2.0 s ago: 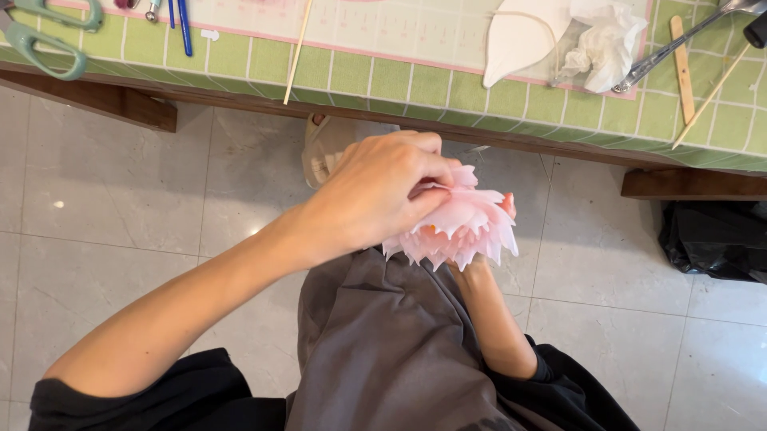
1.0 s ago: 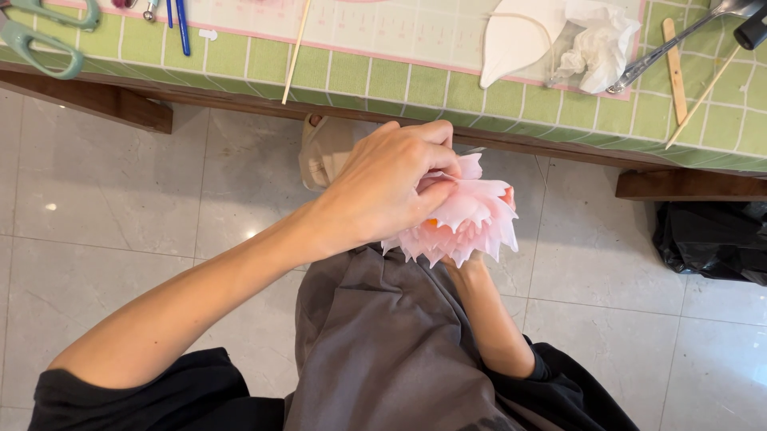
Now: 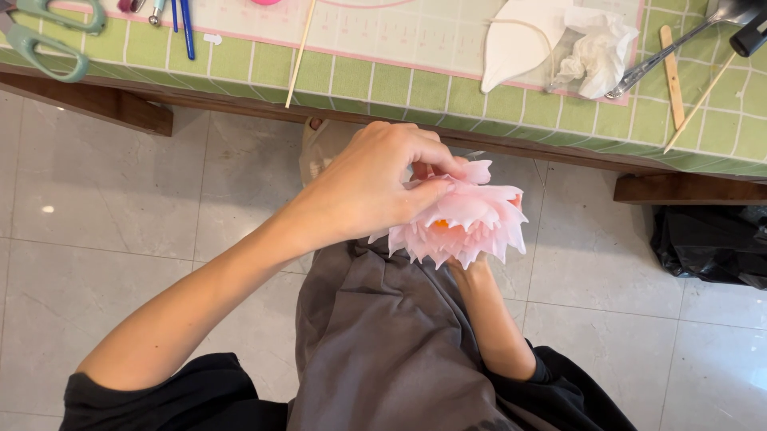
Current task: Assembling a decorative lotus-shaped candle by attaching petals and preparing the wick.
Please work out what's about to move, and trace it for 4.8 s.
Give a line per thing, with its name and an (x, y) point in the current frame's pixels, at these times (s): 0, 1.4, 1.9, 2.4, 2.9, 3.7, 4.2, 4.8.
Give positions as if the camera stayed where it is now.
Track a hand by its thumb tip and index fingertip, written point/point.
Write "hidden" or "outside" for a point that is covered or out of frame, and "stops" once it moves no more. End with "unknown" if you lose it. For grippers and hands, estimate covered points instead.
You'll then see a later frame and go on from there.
pink lotus candle: (458, 219) (468, 219) (493, 238) (479, 238) (498, 235) (505, 237) (622, 274) (708, 279)
ragged pale pink wax petal: (472, 172) (482, 170) (503, 195) (485, 193) (447, 144) (452, 162) (590, 88) (741, 56)
left hand: (445, 189)/(462, 173) (464, 167)/(472, 152) (460, 222)/(485, 191) (463, 191)/(463, 184) (440, 146)/(460, 107) (467, 146)/(471, 144) (702, 98)/(719, 89) outside
right hand: (490, 198)/(449, 185) (495, 179)/(461, 168) (486, 221)/(458, 210) (496, 238)/(466, 223) (503, 243)/(470, 225) (535, 197)/(492, 165) (665, 273)/(653, 232) outside

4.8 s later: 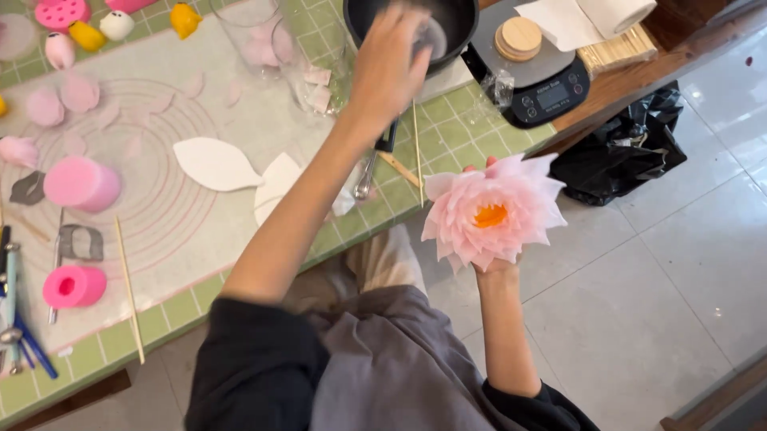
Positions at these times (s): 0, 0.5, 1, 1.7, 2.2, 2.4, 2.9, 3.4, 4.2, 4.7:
pink lotus candle: (491, 213) (555, 170) outside outside outside outside outside outside outside outside
black saucepan: (413, 19) (394, 33) outside outside outside outside outside stops
ragged pale pink wax petal: (429, 38) outside stops
left hand: (424, 47)/(423, 16) (384, 136)/(381, 161) (440, 6)/(423, 50) outside outside outside outside outside outside outside
right hand: (534, 189)/(495, 161) (614, 148)/(554, 118) outside outside outside outside outside outside outside outside

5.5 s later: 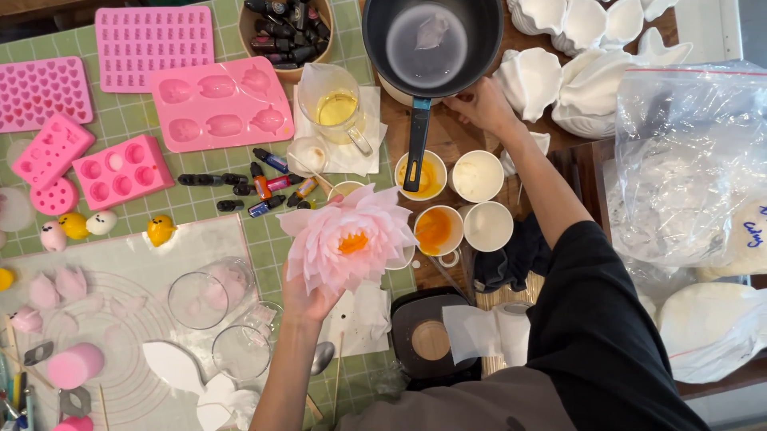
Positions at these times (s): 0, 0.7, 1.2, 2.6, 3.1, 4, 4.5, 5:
pink lotus candle: (350, 241) (346, 254) (372, 344) (397, 374) (389, 371) (401, 343) (383, 353) (302, 388)
pink wax petal: (43, 292) (43, 292) (43, 292) (43, 292) (43, 292) (43, 292) (43, 292) (68, 259)
left hand: (308, 230)/(340, 206) (306, 248)/(337, 216) (315, 358)/(340, 310) outside (282, 419)/(289, 408) (228, 379)/(222, 364) (144, 379)/(138, 368) (70, 267)/(57, 258)
right hand: (447, 101)/(449, 91) (470, 106)/(469, 121) (381, 312)/(329, 291) (411, 324)/(353, 333) (416, 327)/(360, 336) (416, 322)/(384, 315) (395, 332)/(362, 330) (318, 365)/(287, 356)

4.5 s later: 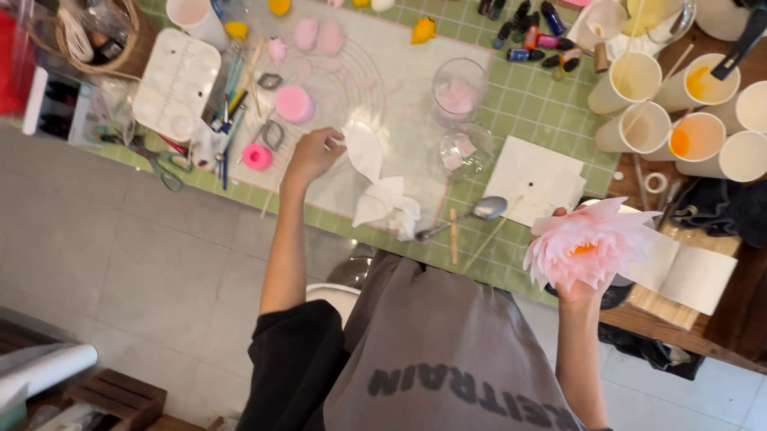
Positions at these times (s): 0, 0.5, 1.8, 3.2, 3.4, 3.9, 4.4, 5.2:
pink lotus candle: (587, 245) (493, 230) (513, 230) (716, 261) (734, 261) (727, 251) (738, 248) outside
pink wax petal: (306, 32) (330, 20) (355, 22) outside outside outside outside outside
left hand: (343, 149)/(340, 140) (328, 30)/(326, 16) (362, 35)/(359, 20) outside outside (750, 10)/(755, 10) outside (753, 12)/(755, 12)
right hand: (617, 233)/(585, 214) (527, 218)/(499, 197) (548, 224)/(523, 197) (756, 256)/(725, 227) (764, 247)/(736, 218) (758, 238)/(733, 212) outside/(747, 213) outside

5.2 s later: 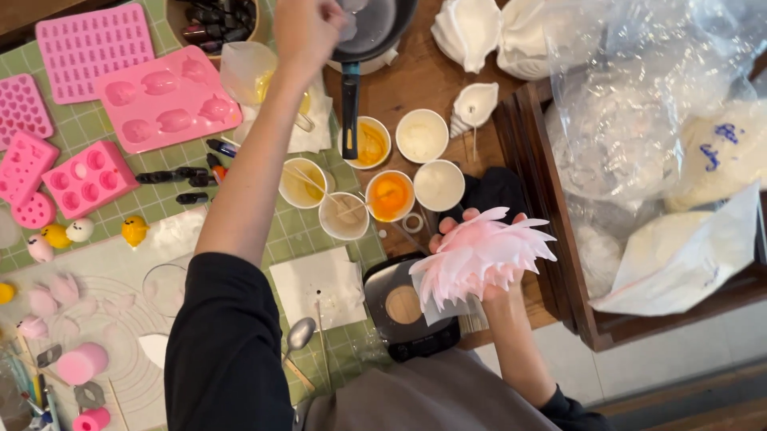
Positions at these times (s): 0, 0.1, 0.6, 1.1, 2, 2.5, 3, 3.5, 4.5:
pink lotus candle: (482, 256) (483, 267) (476, 306) (475, 344) (486, 324) (485, 322) (485, 326) (481, 340) (435, 333)
pink wax petal: (345, 24) (344, 23) (431, 299) (447, 421) (461, 410) (461, 406) (463, 399) (463, 390) (415, 327)
left hand: (338, 19)/(338, 20) (331, 16)/(326, 16) (405, 293)/(408, 283) outside/(437, 420) (444, 427)/(446, 408) (443, 424)/(447, 402) (439, 422)/(442, 406) (440, 409)/(443, 394) (413, 322)/(413, 323)
right hand: (527, 219)/(473, 217) (529, 229)/(475, 228) (522, 278)/(466, 270) (509, 322)/(459, 312) (520, 303)/(479, 291) (521, 304)/(480, 289) (518, 307)/(477, 289) (515, 319)/(468, 295) (470, 307)/(433, 302)

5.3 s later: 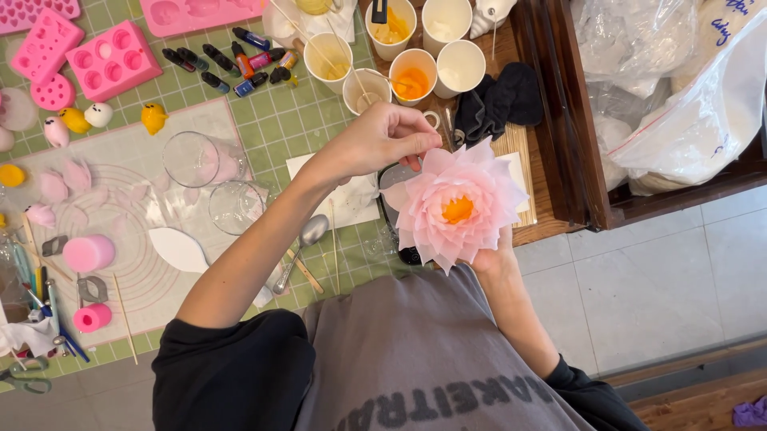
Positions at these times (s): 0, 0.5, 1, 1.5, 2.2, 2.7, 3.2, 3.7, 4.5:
pink lotus candle: (455, 206) (451, 191) (449, 169) (453, 165) (455, 191) (458, 194) (457, 195) (458, 196) (460, 208)
left hand: (435, 140)/(436, 148) (424, 109)/(426, 119) (508, 266)/(510, 210) (516, 276)/(521, 221) (443, 143)/(438, 140) (437, 139)/(435, 139) (437, 140)/(433, 141) (443, 138)/(438, 144) (438, 152)/(441, 148)
right hand: (492, 181)/(454, 173) (489, 167)/(447, 160) (469, 159)/(442, 149) (472, 158)/(447, 145) (474, 165)/(433, 170) (470, 171)/(441, 166) (473, 172)/(439, 167) (476, 173)/(441, 169) (480, 186)/(445, 183)

